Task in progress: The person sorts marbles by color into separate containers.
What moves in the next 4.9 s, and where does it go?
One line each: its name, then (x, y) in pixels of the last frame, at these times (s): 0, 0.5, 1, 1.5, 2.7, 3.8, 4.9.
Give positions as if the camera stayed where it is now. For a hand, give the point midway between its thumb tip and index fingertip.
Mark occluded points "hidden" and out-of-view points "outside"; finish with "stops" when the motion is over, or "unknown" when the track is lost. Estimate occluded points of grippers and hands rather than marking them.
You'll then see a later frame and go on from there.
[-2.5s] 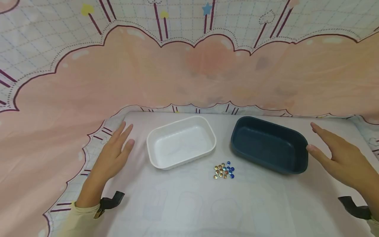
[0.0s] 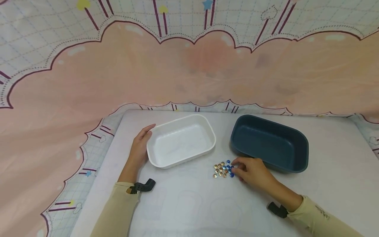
blue marble-like bead: (232, 168) (232, 168) (232, 168) (233, 168) (228, 156) (214, 136) (193, 127)
right hand: (228, 168) (229, 167) (228, 168) (229, 169) (225, 159) (211, 137) (192, 128)

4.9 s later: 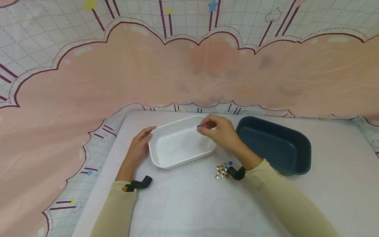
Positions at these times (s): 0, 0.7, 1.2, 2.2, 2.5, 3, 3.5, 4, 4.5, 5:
blue marble-like bead: (198, 126) (188, 128) (183, 129) (180, 131) (167, 162) stops
right hand: (195, 129) (185, 130) (180, 131) (178, 132) (178, 132) (185, 131) (196, 132) (208, 136) (217, 141) (223, 150)

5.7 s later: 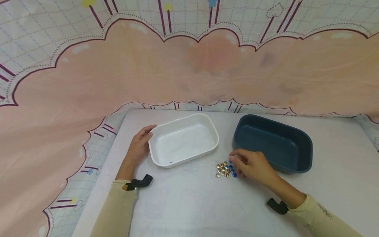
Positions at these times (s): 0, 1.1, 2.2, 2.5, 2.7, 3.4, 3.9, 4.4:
blue marble-like bead: (231, 162) (231, 162) (233, 163) (233, 162) (232, 160) (228, 152) (223, 143) (218, 133)
right hand: (226, 159) (228, 165) (229, 167) (229, 166) (228, 164) (224, 156) (219, 145) (214, 135)

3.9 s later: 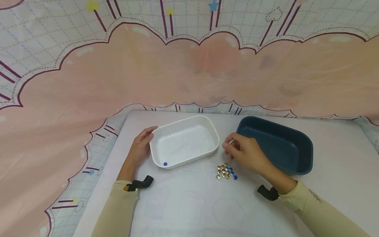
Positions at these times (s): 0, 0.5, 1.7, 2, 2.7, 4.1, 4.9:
blue marble-like bead: (224, 144) (219, 134) (207, 122) (202, 119) (194, 120) (164, 161) (164, 161)
right hand: (220, 146) (215, 136) (203, 123) (198, 120) (191, 122) (192, 122) (207, 130)

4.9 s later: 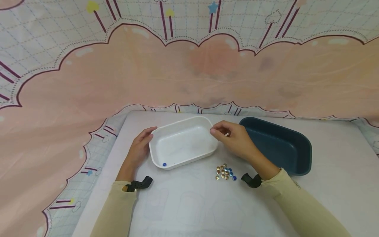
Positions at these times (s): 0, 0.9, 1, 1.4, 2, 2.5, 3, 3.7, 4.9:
right hand: (207, 131) (221, 145) (223, 147) (226, 154) (227, 164) (224, 170) (227, 171) (229, 176) (230, 178)

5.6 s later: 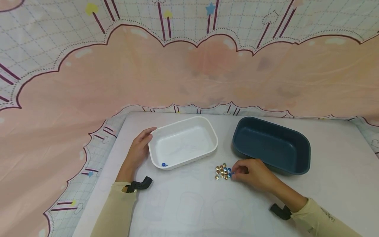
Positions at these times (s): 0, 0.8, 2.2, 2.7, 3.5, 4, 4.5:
blue marble-like bead: (232, 173) (225, 162) (210, 136) (206, 131) (196, 122) stops
right hand: (228, 175) (222, 165) (206, 139) (201, 133) (192, 124) stops

